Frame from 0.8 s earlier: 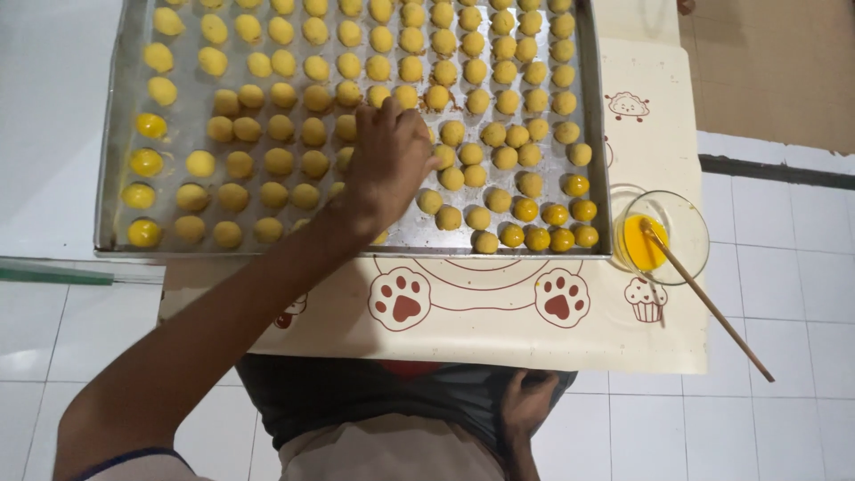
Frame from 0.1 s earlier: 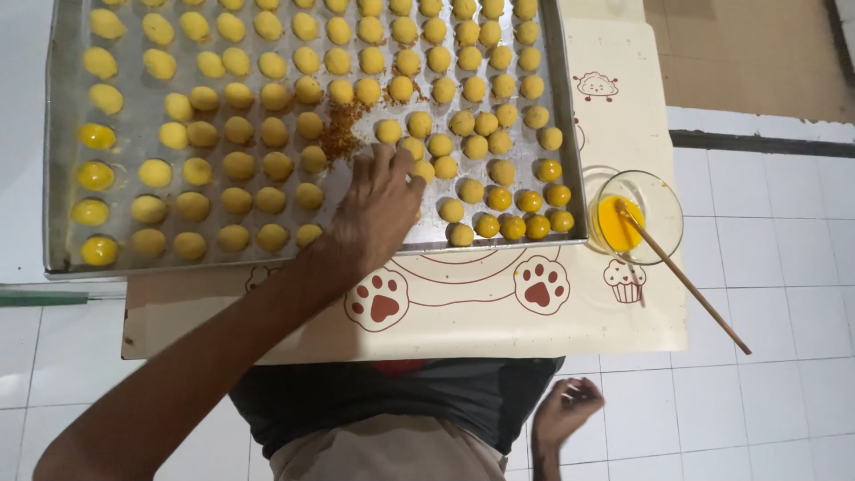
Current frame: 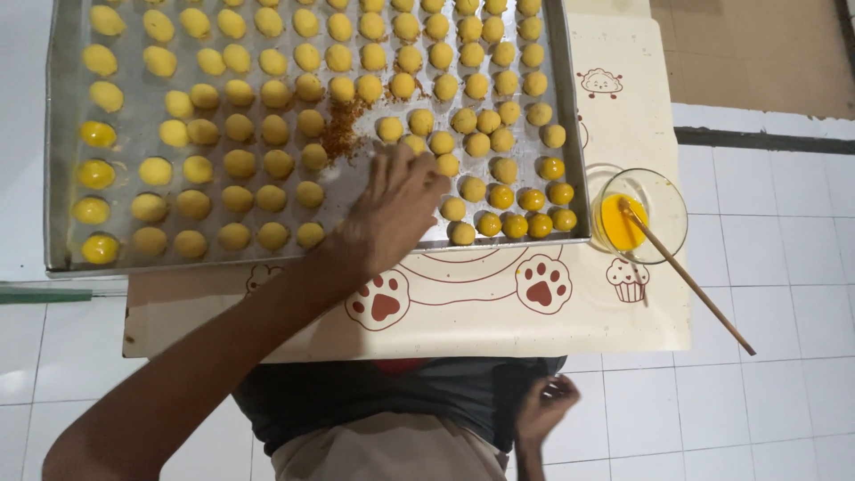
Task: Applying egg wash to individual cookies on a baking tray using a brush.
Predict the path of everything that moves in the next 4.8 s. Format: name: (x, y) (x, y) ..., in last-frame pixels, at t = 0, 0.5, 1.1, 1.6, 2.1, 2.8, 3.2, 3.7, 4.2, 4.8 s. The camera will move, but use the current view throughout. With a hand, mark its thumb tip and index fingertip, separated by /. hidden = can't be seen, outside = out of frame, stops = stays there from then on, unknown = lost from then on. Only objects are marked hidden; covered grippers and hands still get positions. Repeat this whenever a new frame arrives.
left hand: (422, 211)/(440, 187) (443, 221)/(466, 211) (349, 136)/(332, 122) (443, 216)/(467, 221) (462, 221)/(458, 225) (343, 112)/(338, 95) (336, 129)/(343, 116) (329, 124)/(326, 134) (346, 122)/(340, 117) (362, 136)/(356, 131)
right hand: (548, 379)/(560, 380) (607, 377)/(619, 382) (570, 372)/(582, 374) (531, 375)/(545, 371) (530, 376)/(543, 371) (529, 375)/(541, 370) (528, 374)/(541, 369) (530, 375)/(542, 369) stops

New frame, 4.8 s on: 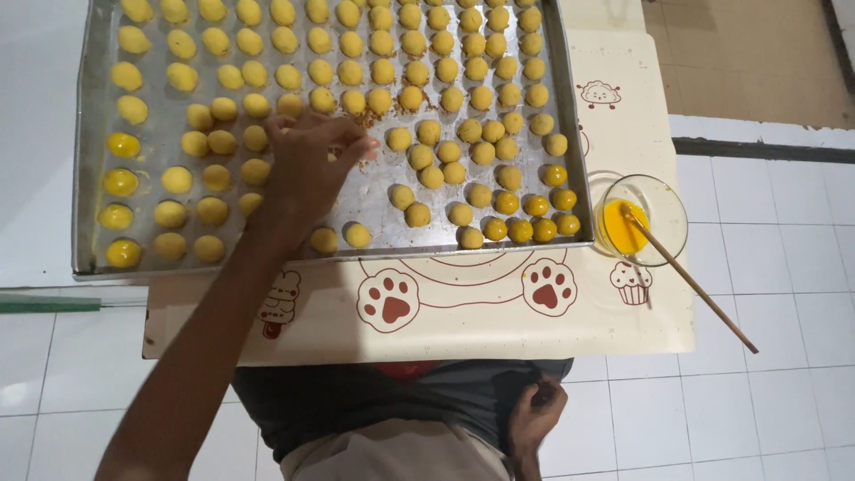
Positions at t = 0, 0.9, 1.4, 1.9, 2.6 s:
left hand: (374, 147)/(369, 142) (358, 136)/(365, 128) (353, 133)/(344, 124) (359, 142)/(354, 135) (352, 135)/(347, 125)
right hand: (537, 387)/(546, 377) (520, 382)/(543, 371) stops

